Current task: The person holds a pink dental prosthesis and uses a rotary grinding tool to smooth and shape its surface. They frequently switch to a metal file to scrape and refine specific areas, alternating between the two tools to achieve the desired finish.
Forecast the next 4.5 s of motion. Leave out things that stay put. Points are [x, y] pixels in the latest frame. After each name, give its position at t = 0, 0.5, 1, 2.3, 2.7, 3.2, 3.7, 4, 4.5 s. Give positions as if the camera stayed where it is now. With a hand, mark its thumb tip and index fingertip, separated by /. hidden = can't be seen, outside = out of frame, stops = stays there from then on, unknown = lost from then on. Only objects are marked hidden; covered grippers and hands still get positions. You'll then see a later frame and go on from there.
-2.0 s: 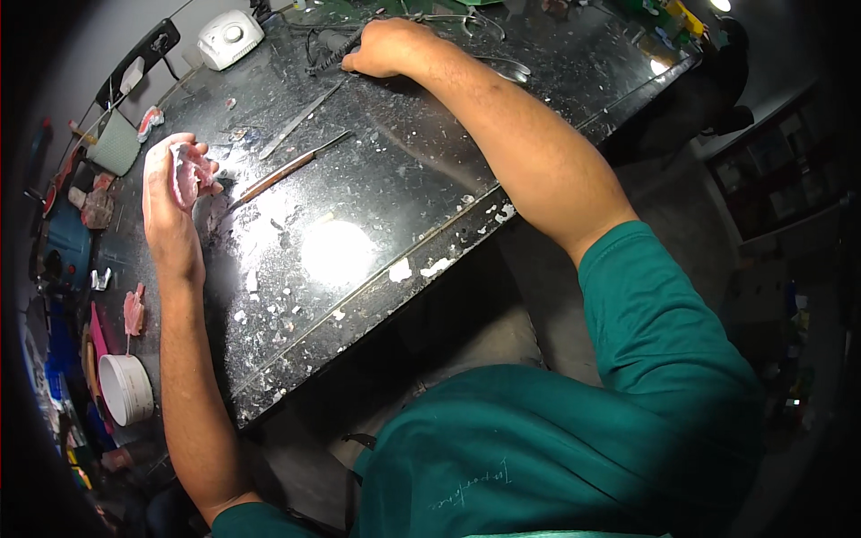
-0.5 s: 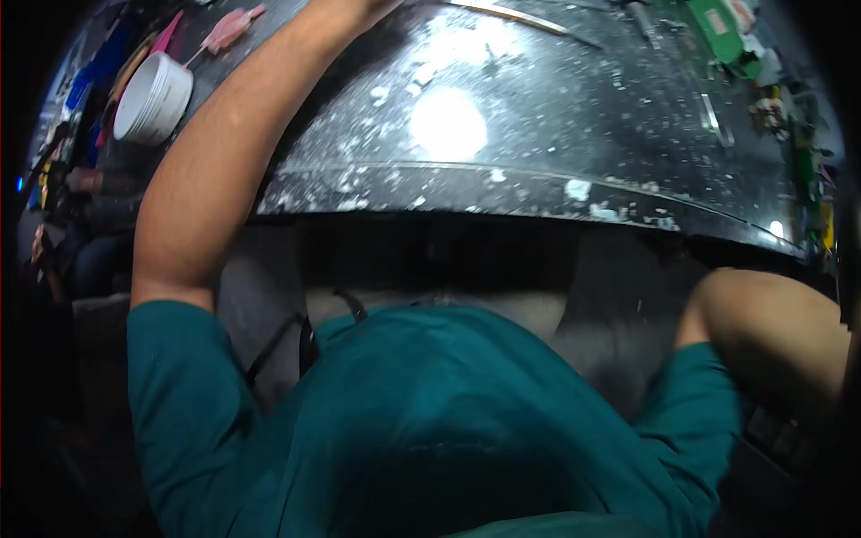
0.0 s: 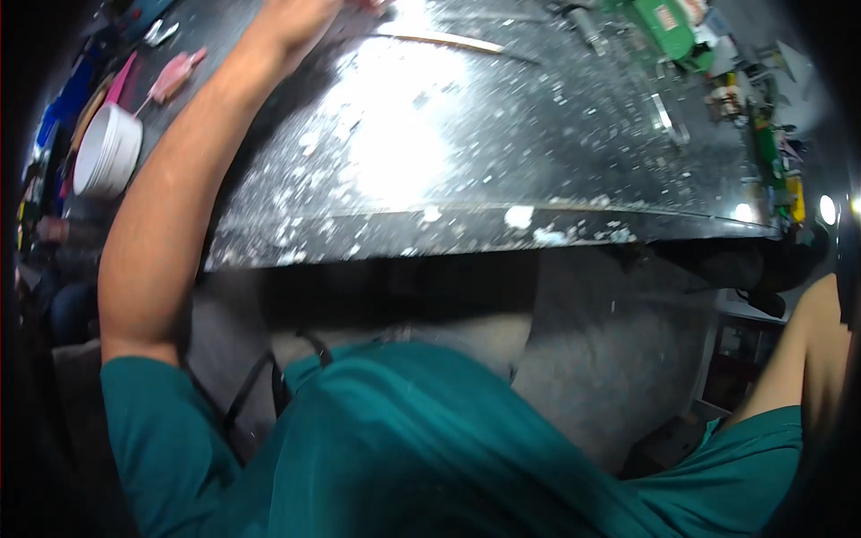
pink dental prosthesis: [366, 3] outside hidden outside outside outside [335, 4] outside outside
wood-handled metal scraping knife: [451, 42] [451, 42] [451, 42] outside outside outside outside outside outside
right hand: [700, 134]/[701, 126] [711, 155]/[714, 146] [717, 152]/[721, 143] outside outside [446, 4]/outside [449, 8]/outside outside outside

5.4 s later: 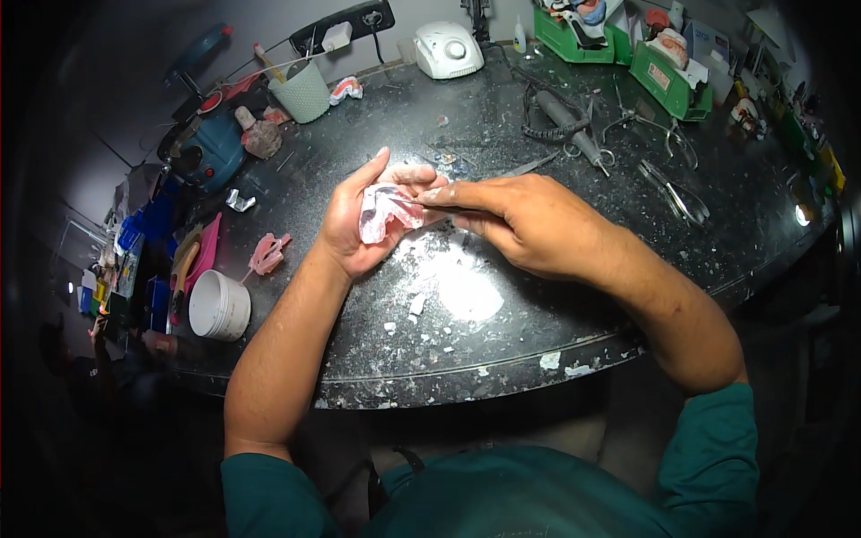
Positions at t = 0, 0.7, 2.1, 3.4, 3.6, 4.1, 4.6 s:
wood-handled metal scraping knife: [430, 206] [404, 207] [406, 207] [403, 204] [408, 207] [424, 202] [440, 198]
left hand: [378, 148]/[428, 172] [396, 155]/[442, 180] [378, 157]/[423, 178] [377, 158]/[427, 173] [385, 161]/[434, 185] [383, 156]/[432, 176] [369, 154]/[422, 156]
right hand: [465, 225]/[435, 198] [469, 233]/[434, 213] [464, 232]/[435, 210] [467, 229]/[439, 209] [466, 232]/[438, 213] [451, 235]/[425, 212] [464, 208]/[440, 193]

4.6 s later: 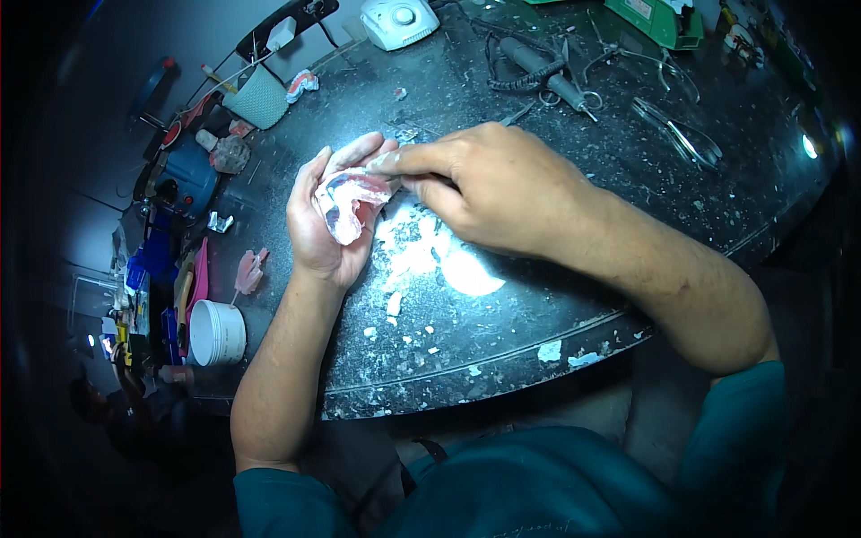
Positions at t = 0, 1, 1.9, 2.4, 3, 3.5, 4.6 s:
pink dental prosthesis: [351, 200] [366, 193] [370, 194] [368, 189] [371, 197] [363, 210] [362, 204]
left hand: [316, 148]/[375, 134] [334, 143]/[392, 148] [348, 146]/[388, 149] [342, 143]/[395, 139] [350, 138]/[391, 144] [352, 148]/[410, 158] [339, 139]/[408, 143]
right hand: [423, 185]/[397, 172] [437, 185]/[439, 171] [431, 157]/[423, 142] [439, 170]/[435, 150] [427, 169]/[435, 151] [430, 179]/[443, 161] [423, 189]/[426, 162]

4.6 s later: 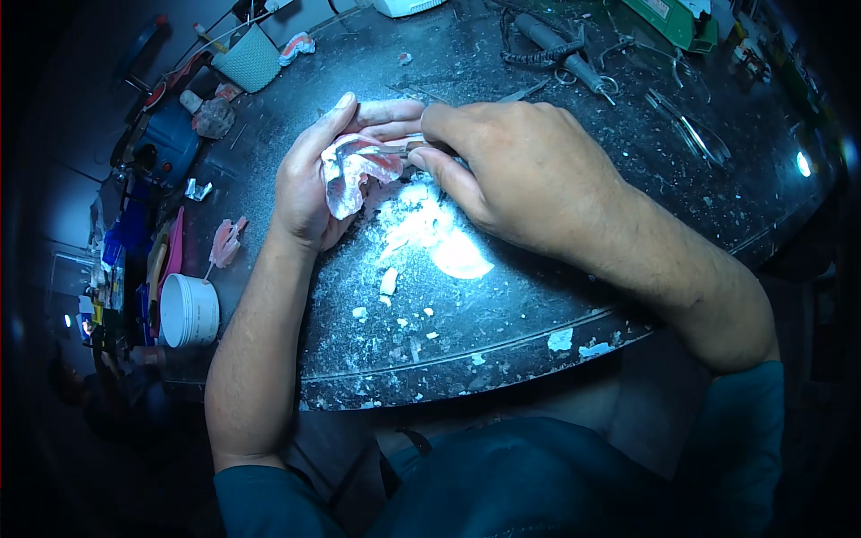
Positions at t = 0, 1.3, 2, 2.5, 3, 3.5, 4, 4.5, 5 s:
pink dental prosthesis: [358, 171] [368, 176] [357, 169] [367, 177] [355, 159] [318, 148] [316, 144] [337, 136] [392, 138]
wood-handled metal scraping knife: [404, 149] [398, 169] [397, 145] [399, 164] [377, 154] [431, 108] [483, 162] [483, 162] hidden
gray rotary grinding handpiece: [558, 50] [558, 50] [558, 50] [558, 50] [558, 50] [558, 50] [558, 50] outside [569, 147]
left hand: [339, 96]/[415, 108] [364, 105]/[411, 124] [343, 98]/[415, 96] [363, 107]/[420, 119] [343, 95]/[406, 100] [285, 90]/[347, 86] [305, 143]/[338, 101] [330, 138]/[363, 102] [350, 107]/[419, 113]
right hand: [431, 157]/[434, 129] [436, 168]/[439, 151] [418, 153]/[418, 152] [436, 164]/[436, 150] [399, 163]/[417, 168] [445, 121]/[458, 128] [572, 82]/[608, 70] outside/[531, 33] [432, 155]/[429, 106]

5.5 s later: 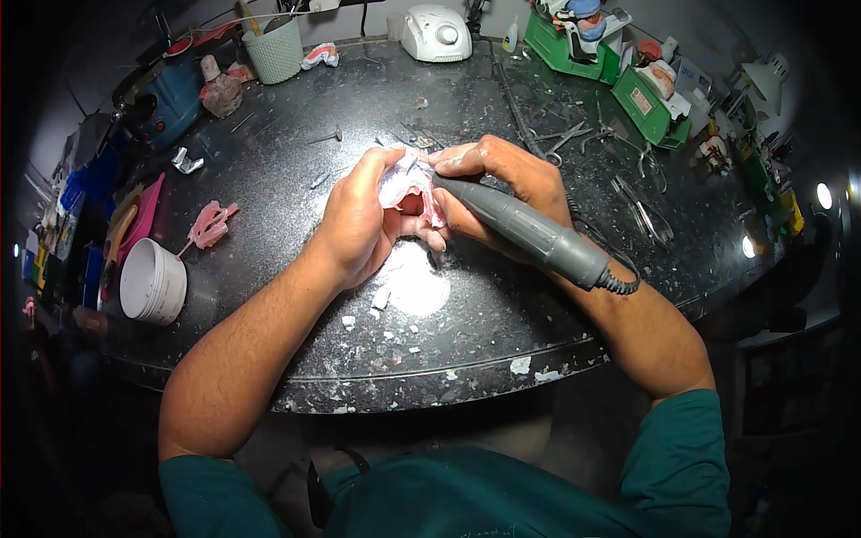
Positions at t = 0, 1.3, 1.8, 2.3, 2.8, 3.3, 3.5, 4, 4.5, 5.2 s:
right hand: [437, 201]/[447, 171] [440, 210]/[458, 180] stops

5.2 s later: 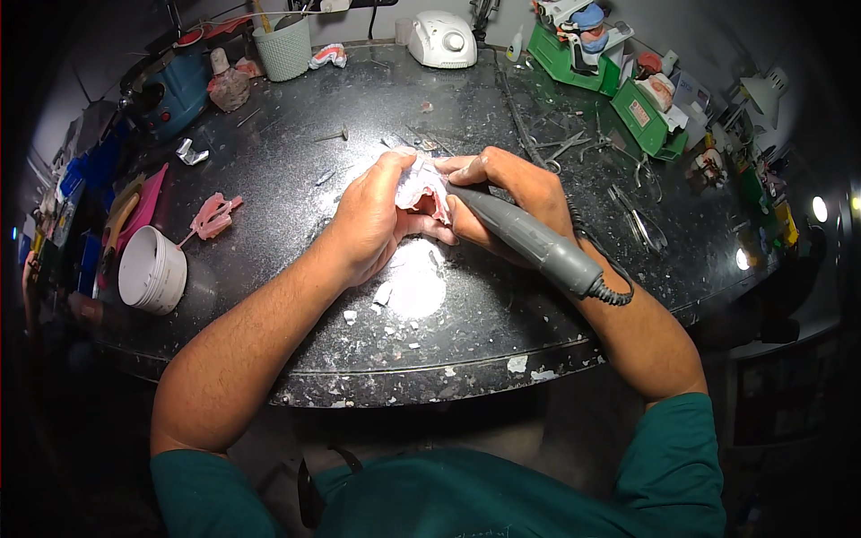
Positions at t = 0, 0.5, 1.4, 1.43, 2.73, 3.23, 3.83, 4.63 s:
pink dental prosthesis: [422, 187] [420, 181] [417, 162] [413, 159] [400, 167] [385, 170] stops
wood-handled metal scraping knife: hidden [484, 217] [455, 203] [464, 194] [442, 156] [516, 114] [436, 171] [431, 170]
gray rotary grinding handpiece: [526, 238] [580, 114] [543, 124] stops
left hand: [407, 147]/[437, 170] [403, 143]/[443, 173] [408, 125]/[430, 139] [400, 122]/[425, 137] [374, 117]/[421, 157] [370, 124]/[413, 157] stops
right hand: [445, 212]/[463, 182] [554, 124]/[570, 149] [481, 206]/[491, 189] [486, 194]/[495, 181] [473, 171]/[461, 154] [504, 131]/[491, 112] [458, 191]/[450, 163] [463, 195]/[456, 167]

